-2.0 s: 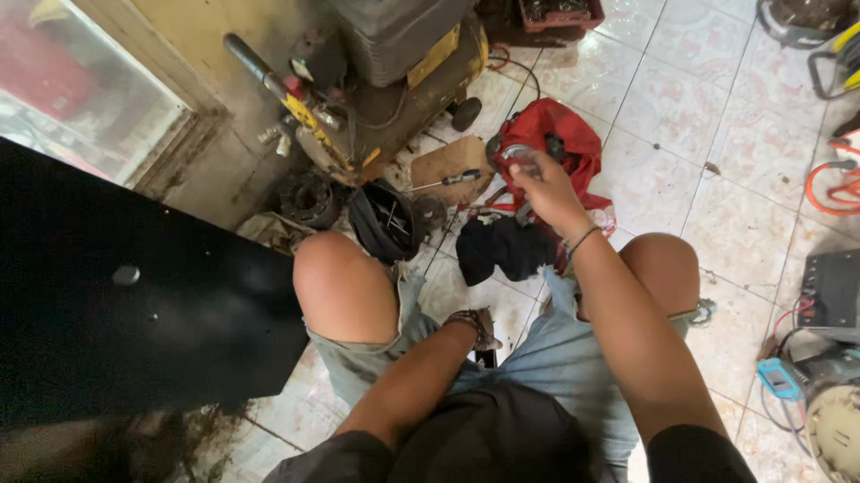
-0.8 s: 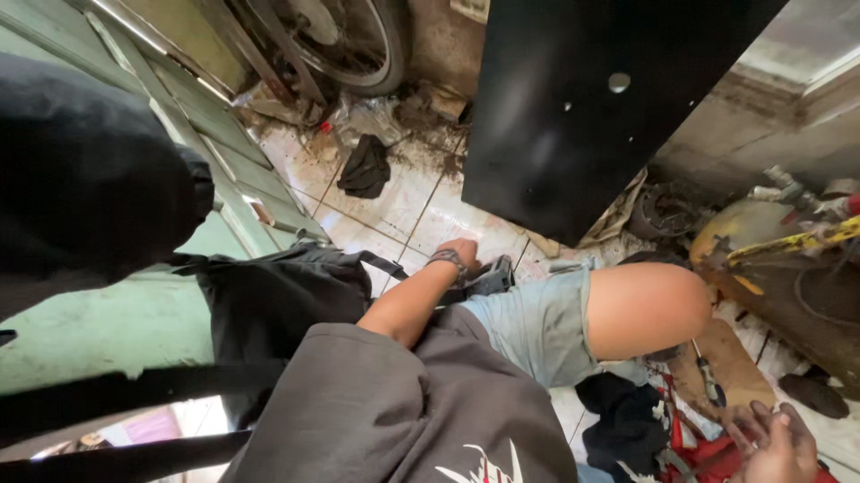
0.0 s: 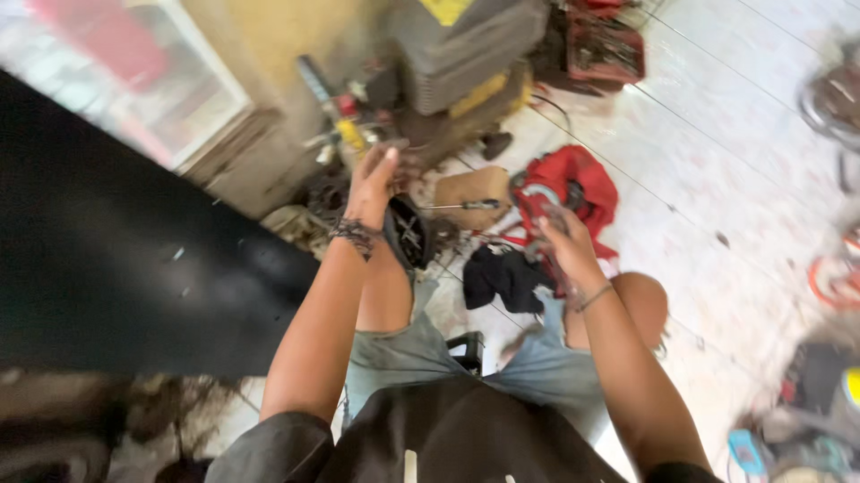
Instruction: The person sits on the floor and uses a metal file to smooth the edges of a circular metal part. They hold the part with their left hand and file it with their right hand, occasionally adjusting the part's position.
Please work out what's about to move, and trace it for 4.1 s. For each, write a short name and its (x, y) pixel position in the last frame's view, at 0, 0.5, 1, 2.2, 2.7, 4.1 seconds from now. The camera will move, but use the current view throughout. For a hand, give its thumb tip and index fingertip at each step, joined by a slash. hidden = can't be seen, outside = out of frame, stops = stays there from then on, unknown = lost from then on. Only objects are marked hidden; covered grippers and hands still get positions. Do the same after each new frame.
dark curved metal brake shoe: hidden hidden hidden (553, 236) (549, 238) (495, 183)
left hand: (397, 150)/(396, 143) (406, 163)/(423, 172) (423, 171)/(430, 175) (500, 187)/(487, 172) (499, 202)/(486, 167) (490, 185)/(489, 184)
right hand: (540, 219)/(543, 207) (568, 216)/(548, 215) (557, 220)/(544, 220) (507, 225)/(516, 225) (515, 253)/(523, 248) (505, 193)/(501, 193)

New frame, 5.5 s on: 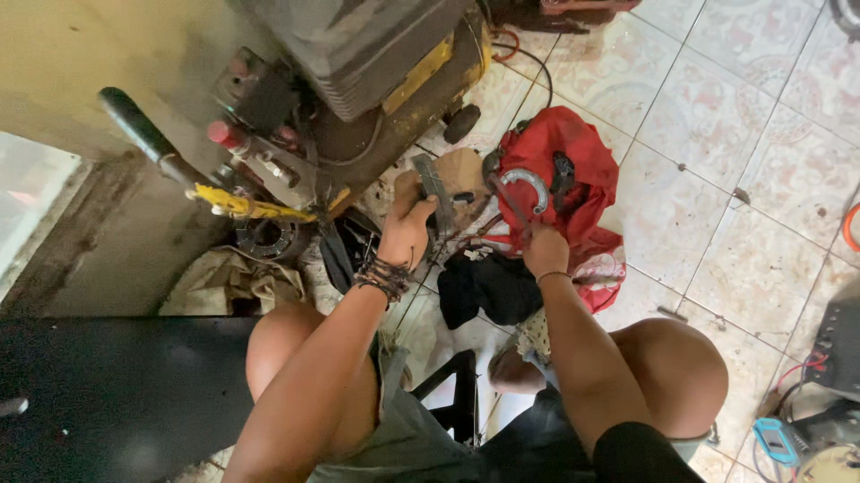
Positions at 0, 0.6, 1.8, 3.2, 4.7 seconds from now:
dark curved metal brake shoe: (437, 196) (443, 190) (406, 205) (370, 188) (415, 194)
long flat metal file: (515, 209) (491, 169) (416, 189) (538, 136) (426, 196)
left hand: (439, 188)/(434, 209) (434, 188)/(437, 172) (394, 195)/(408, 199) (358, 185)/(353, 168) (409, 208)/(420, 201)
right hand: (530, 236)/(534, 239) (523, 226)/(514, 193) (467, 236)/(436, 206) (552, 203)/(554, 157) (482, 236)/(447, 207)

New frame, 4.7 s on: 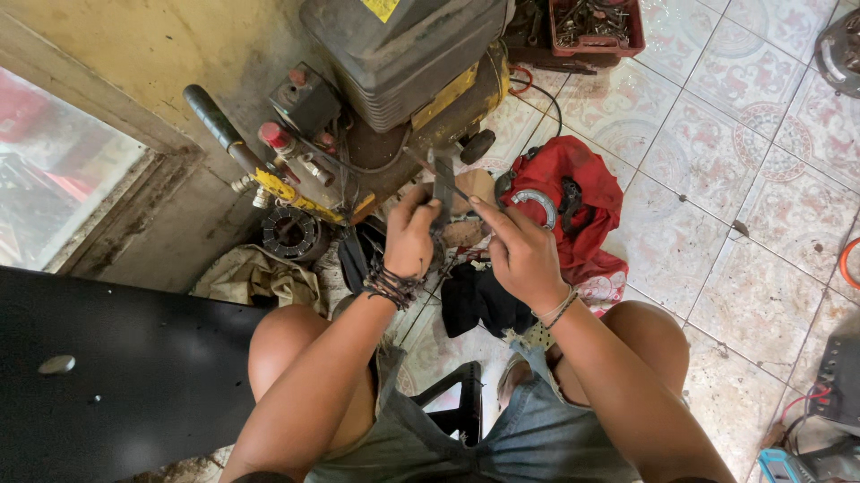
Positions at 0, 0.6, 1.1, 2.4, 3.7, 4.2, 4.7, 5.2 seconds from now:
dark curved metal brake shoe: (442, 192) (431, 187) (420, 189) (432, 184) (430, 182) (428, 181) (433, 186) (445, 190)
left hand: (434, 207)/(444, 202) (423, 196)/(434, 188) (408, 189)/(418, 186) (421, 195)/(432, 187) (420, 193)/(431, 183) (422, 195)/(432, 188) (425, 195)/(432, 184) (439, 205)/(444, 196)

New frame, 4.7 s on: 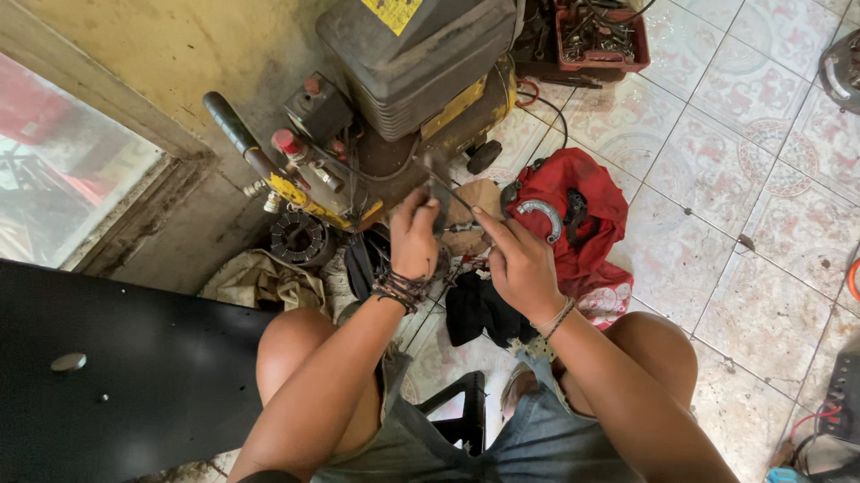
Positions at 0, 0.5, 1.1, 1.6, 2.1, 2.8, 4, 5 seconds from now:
dark curved metal brake shoe: (439, 195) (452, 199) (454, 197) (459, 197) (459, 196) (444, 198) (445, 192) (454, 192)
left hand: (432, 203)/(439, 192) (445, 213)/(450, 204) (447, 210)/(454, 205) (445, 213)/(457, 208) (448, 209)/(457, 200) (433, 206)/(442, 199) (440, 197)/(439, 186) (449, 206)/(447, 194)

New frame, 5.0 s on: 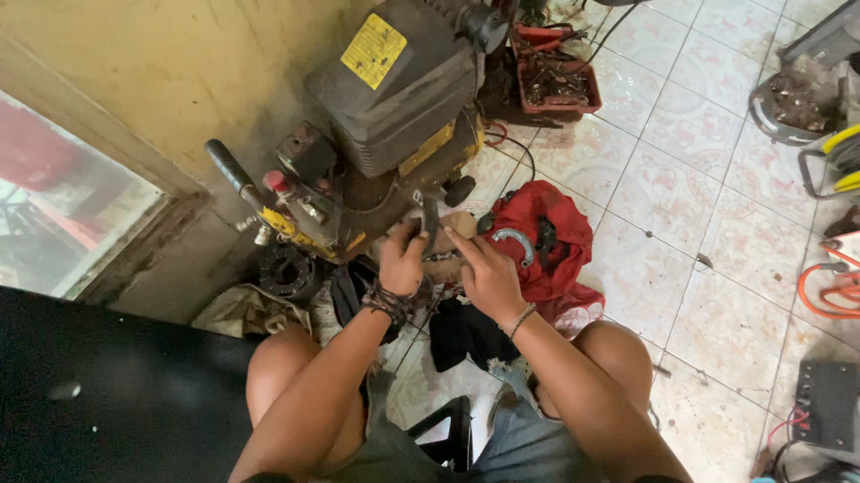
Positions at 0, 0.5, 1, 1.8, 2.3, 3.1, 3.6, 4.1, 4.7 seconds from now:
dark curved metal brake shoe: (430, 224) (418, 219) (359, 198) (437, 222) (432, 222) (420, 219) (421, 216) (402, 206) (411, 209)
left hand: (426, 237)/(424, 227) (414, 230)/(417, 227) (349, 208)/(353, 197) (429, 236)/(436, 241) (431, 236)/(429, 238) (422, 224)/(420, 234) (421, 222)/(416, 233) (400, 211)/(406, 206) (406, 221)/(410, 231)

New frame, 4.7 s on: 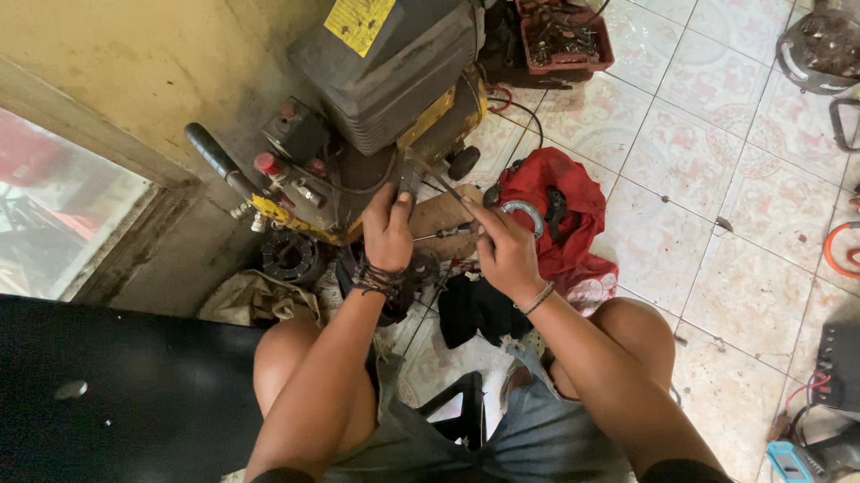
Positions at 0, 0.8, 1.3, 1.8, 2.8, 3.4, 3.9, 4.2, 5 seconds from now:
dark curved metal brake shoe: (408, 184) (418, 191) (431, 198) (440, 202) (445, 205) (440, 202) stops
left hand: (403, 198)/(409, 208) (409, 201)/(408, 221) (418, 213)/(415, 225) (425, 217)/(429, 221) (433, 218)/(440, 217) (428, 217)/(430, 223) stops

